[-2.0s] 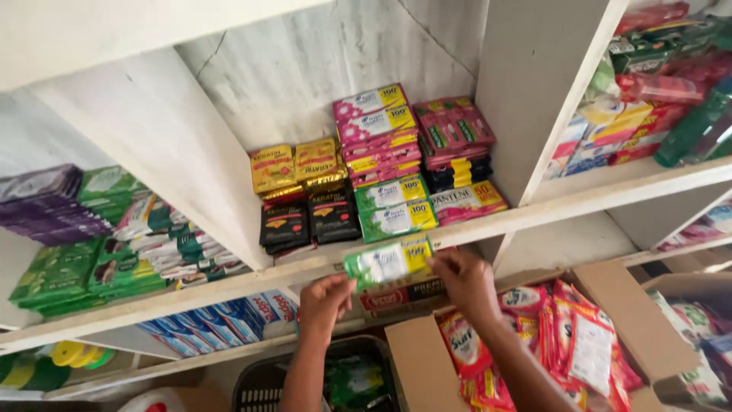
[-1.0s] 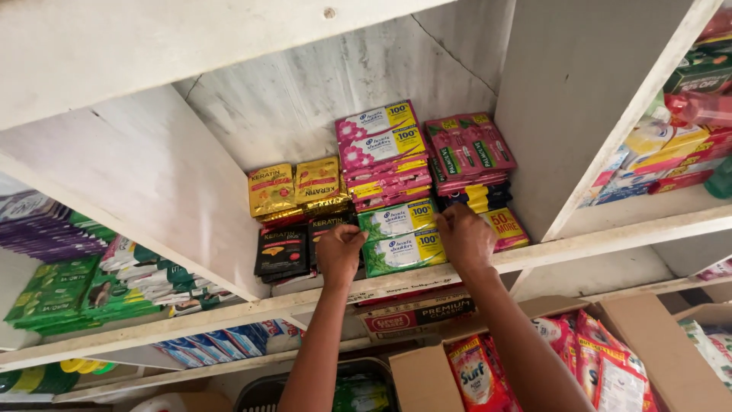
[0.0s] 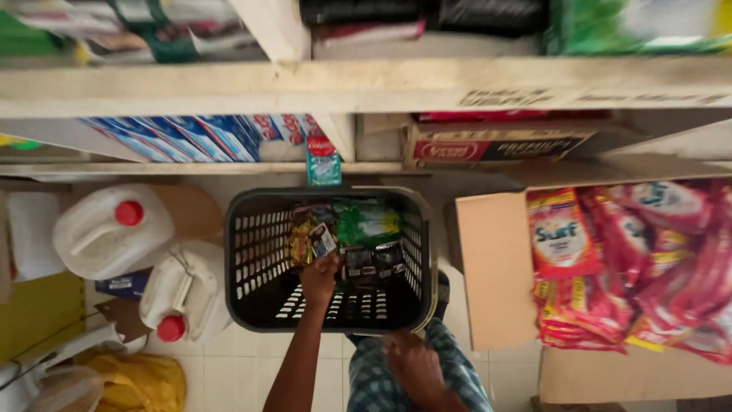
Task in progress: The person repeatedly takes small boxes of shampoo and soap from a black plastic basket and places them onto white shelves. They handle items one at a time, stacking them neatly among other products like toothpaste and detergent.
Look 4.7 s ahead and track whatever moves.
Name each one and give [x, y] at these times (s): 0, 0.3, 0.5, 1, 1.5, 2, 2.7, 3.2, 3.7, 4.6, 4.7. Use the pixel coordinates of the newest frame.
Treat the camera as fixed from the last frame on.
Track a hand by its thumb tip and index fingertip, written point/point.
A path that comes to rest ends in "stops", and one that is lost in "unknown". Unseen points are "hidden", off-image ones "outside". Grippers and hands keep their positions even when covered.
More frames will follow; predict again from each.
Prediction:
green Head & Shoulders sachet: hidden hidden hidden hidden [346, 248] [390, 272] [661, 10] outside outside stops
left hand: [337, 258]/[335, 263] [350, 247]/[348, 250] [349, 238]/[345, 243] [350, 229]/[349, 236] [331, 254]/[328, 248] [346, 284]/[356, 272] [542, 35]/[519, 28] outside outside [355, 243]/[351, 251] [359, 246]/[355, 249]
right hand: [386, 350]/[388, 338] [397, 329]/[399, 319] [397, 327]/[398, 316] [399, 321]/[401, 312] [392, 315]/[400, 296] [442, 293]/[434, 290] outside outside outside [402, 342]/[400, 332] [404, 337]/[402, 326]

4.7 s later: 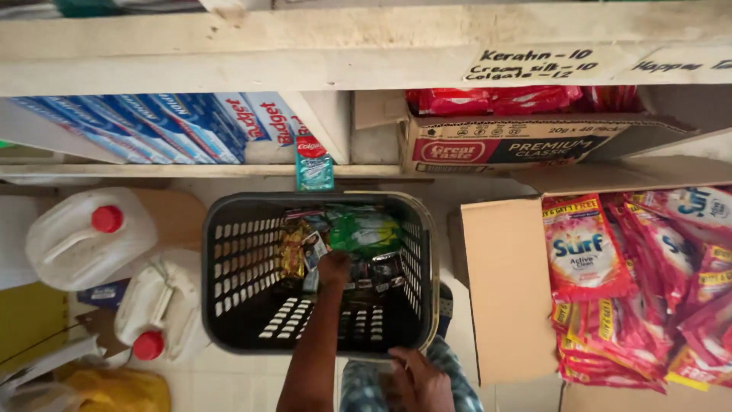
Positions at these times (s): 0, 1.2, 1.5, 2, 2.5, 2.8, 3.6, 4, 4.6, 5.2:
green Head & Shoulders sachet: hidden [371, 300] [467, 248] outside outside outside stops
left hand: [350, 253]/[345, 256] [325, 311]/[327, 299] [382, 264]/[389, 272] [581, 31]/[561, 58] [585, 18]/[561, 41] [583, 14]/[550, 32] [325, 262]/[324, 268] [335, 253]/[348, 257] [363, 258]/[357, 262] [355, 258]/[357, 255]
right hand: [397, 363]/[396, 350] [425, 319]/[419, 305] [540, 277]/[534, 276] outside outside outside [403, 361]/[402, 345] [396, 340]/[392, 334] [405, 352]/[402, 346] [373, 269]/[367, 245]

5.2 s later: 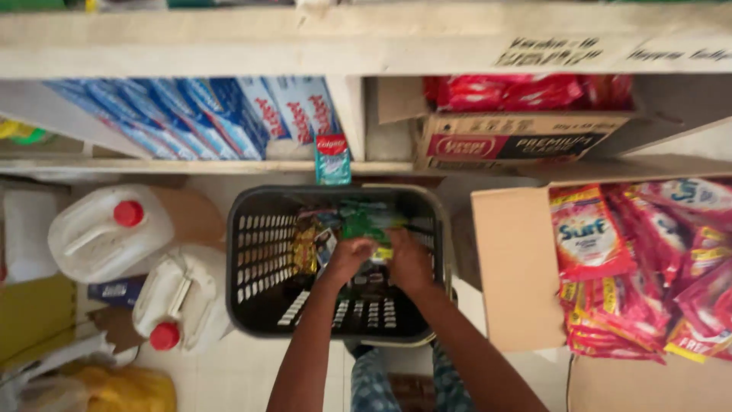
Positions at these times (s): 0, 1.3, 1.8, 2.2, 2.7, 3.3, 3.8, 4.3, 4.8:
green Head & Shoulders sachet: [371, 248] [592, 110] outside outside outside stops
left hand: [373, 248]/[375, 246] [498, 145]/[490, 138] outside outside [474, 131]/[459, 119] [364, 268]/[363, 267] [371, 254]/[367, 254] [365, 232]/[360, 229] [366, 237]/[364, 241]
right hand: [394, 255]/[389, 232] [716, 146]/[685, 164] outside outside [678, 265]/[681, 246] [412, 359]/[410, 354] [420, 324]/[420, 318] [425, 323]/[425, 318] [428, 329]/[426, 320]

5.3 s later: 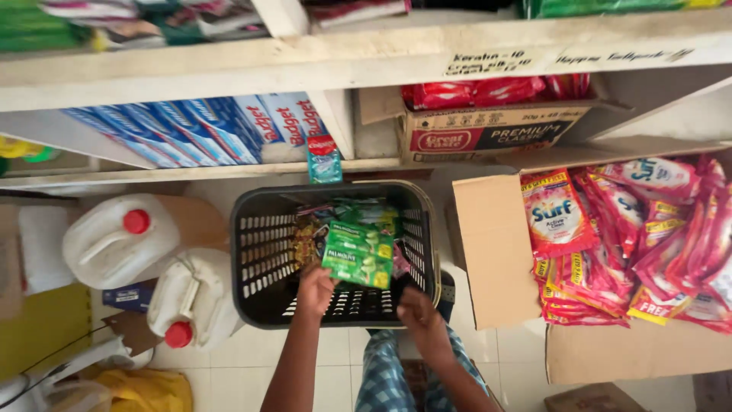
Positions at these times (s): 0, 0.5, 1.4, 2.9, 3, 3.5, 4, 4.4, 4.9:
green Palmolive twin sachet: [358, 254] [341, 294] [230, 252] outside outside outside stops
left hand: [326, 270]/[323, 263] [303, 309]/[305, 288] [201, 309]/[192, 273] outside outside [224, 232]/[223, 219] [340, 253]/[339, 252] [350, 244]/[349, 245] [343, 268]/[336, 268]
right hand: [401, 309]/[407, 292] [375, 304]/[374, 297] [279, 274]/[274, 234] outside outside [283, 323]/[281, 320] [346, 326]/[343, 318] [352, 325]/[351, 318] [358, 310]/[356, 303]

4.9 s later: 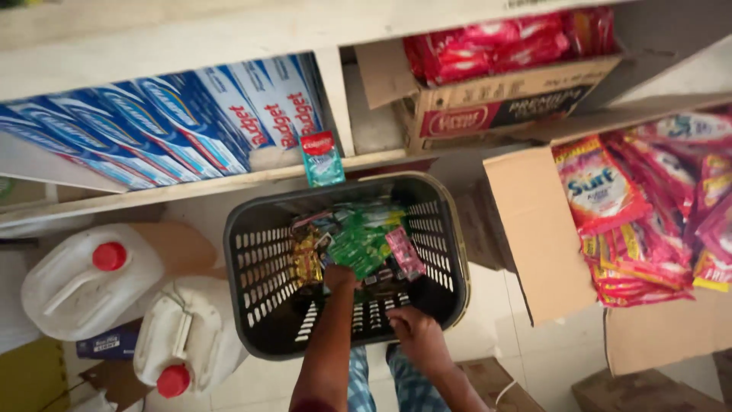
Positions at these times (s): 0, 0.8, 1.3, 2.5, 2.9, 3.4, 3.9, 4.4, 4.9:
green Palmolive twin sachet: [357, 246] [274, 297] outside outside outside stops
green Palmolive twin sachet: hidden hidden [356, 251] [356, 251] [356, 251] [356, 251] [356, 251] [350, 251] [322, 323]
left hand: [357, 274]/[348, 274] [237, 307]/[248, 296] outside outside outside [302, 293]/[304, 285] [352, 268]/[346, 270] [349, 267]/[346, 262] [299, 339]/[305, 324]
right hand: [395, 319]/[391, 312] [336, 290]/[337, 271] [117, 240]/[117, 211] outside outside [348, 360]/[343, 346] [398, 346]/[395, 337] [398, 334]/[394, 325] [372, 304]/[361, 304]

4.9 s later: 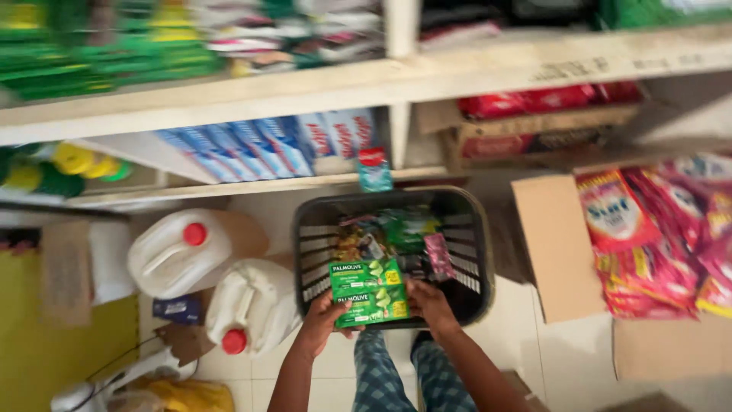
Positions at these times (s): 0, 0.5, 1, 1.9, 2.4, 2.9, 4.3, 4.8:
green Palmolive twin sachet: [368, 292] [243, 232] outside outside stops
green Palmolive twin sachet: [406, 229] [406, 229] [406, 229] [406, 229] [406, 229] [406, 229] [390, 275] [282, 272]
left hand: [350, 300]/[355, 290] [218, 272]/[212, 261] outside [4, 123]/outside [304, 248]/[304, 240] [387, 256]/[388, 259] [364, 291]/[356, 285] [253, 311]/[248, 292]
right hand: [411, 284]/[401, 284] [300, 237]/[298, 220] [70, 42]/[67, 7] [58, 87]/[46, 40] [328, 287]/[330, 271] [421, 315]/[420, 304] [428, 279]/[419, 276] [321, 282]/[316, 258]

